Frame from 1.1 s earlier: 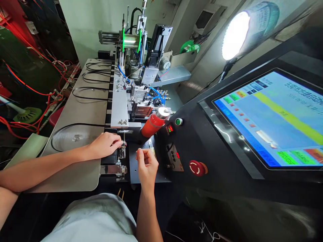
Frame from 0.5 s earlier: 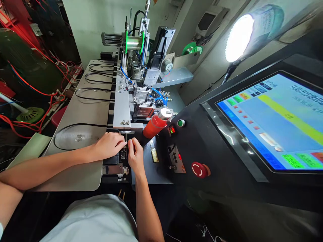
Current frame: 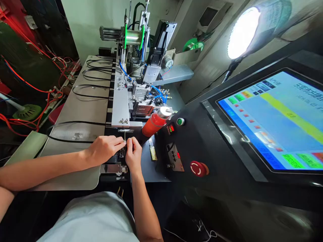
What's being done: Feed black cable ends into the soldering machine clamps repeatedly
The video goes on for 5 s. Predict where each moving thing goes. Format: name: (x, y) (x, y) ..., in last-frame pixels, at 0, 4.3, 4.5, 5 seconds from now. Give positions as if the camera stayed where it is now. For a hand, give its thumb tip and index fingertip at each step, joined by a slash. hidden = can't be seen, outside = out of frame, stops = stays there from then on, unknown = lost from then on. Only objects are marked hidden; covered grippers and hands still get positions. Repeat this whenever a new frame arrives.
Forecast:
black cable: (48, 133) (59, 116) stops
right hand: (129, 139)/(130, 148) (139, 204)/(135, 208) (136, 162)/(134, 164) (129, 159)/(131, 167)

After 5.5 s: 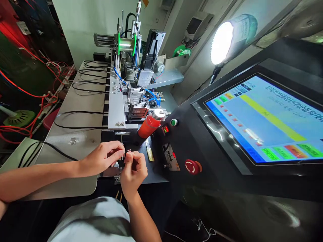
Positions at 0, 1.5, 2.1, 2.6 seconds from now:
left hand: (126, 151)/(121, 159) (120, 144)/(117, 149) (118, 145)/(120, 145) (117, 146)/(121, 147)
right hand: (130, 154)/(126, 158) (131, 147)/(129, 152) (126, 142)/(126, 150) (126, 142)/(127, 150)

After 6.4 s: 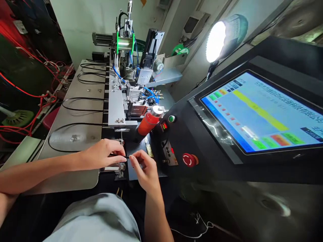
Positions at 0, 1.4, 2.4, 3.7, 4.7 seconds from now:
left hand: (125, 158)/(122, 160) (121, 137)/(118, 143) (119, 140)/(115, 147) (117, 143)/(120, 144) (111, 143)/(110, 145)
right hand: (130, 156)/(131, 163) (142, 144)/(140, 147) (141, 145)/(138, 151) (125, 138)/(126, 146) (154, 156)/(148, 149)

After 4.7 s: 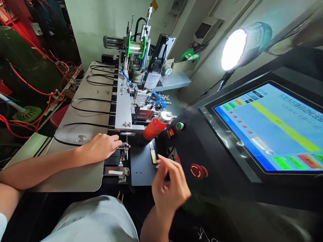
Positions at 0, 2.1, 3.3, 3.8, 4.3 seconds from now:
black cable: (54, 135) (64, 120) stops
black cable: hidden (48, 134) (51, 136) (53, 143) (52, 148)
left hand: (116, 145)/(114, 147) (119, 149)/(120, 152) (125, 165)/(124, 171) (129, 154)/(128, 159) (125, 145)/(122, 150)
right hand: (161, 164)/(154, 156) (141, 183)/(138, 185) (129, 169)/(132, 177) (135, 157)/(133, 162) (142, 154)/(139, 159)

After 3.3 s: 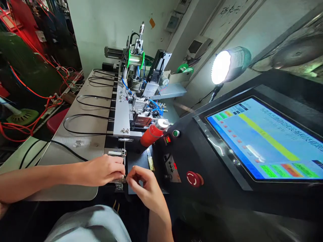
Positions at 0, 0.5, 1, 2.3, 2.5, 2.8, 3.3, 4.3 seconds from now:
black cable: (50, 141) (52, 148) (50, 154) (46, 155) (45, 156) (48, 155) (49, 154) (48, 158)
left hand: (122, 172)/(121, 179) (127, 161)/(126, 166) (123, 151)/(119, 157) (122, 153)/(118, 160) (122, 152)/(117, 159) (121, 150)/(116, 156) stops
right hand: (127, 177)/(129, 185) (133, 164)/(130, 169) (140, 161)/(137, 167) (144, 172)/(140, 175) (144, 171)/(140, 175) (143, 172)/(139, 176) (143, 171)/(139, 175) (133, 155)/(131, 161)

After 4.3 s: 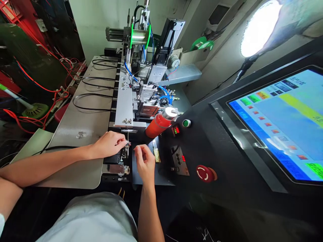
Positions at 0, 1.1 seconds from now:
right hand: (137, 146)/(134, 153) (132, 140)/(132, 150)

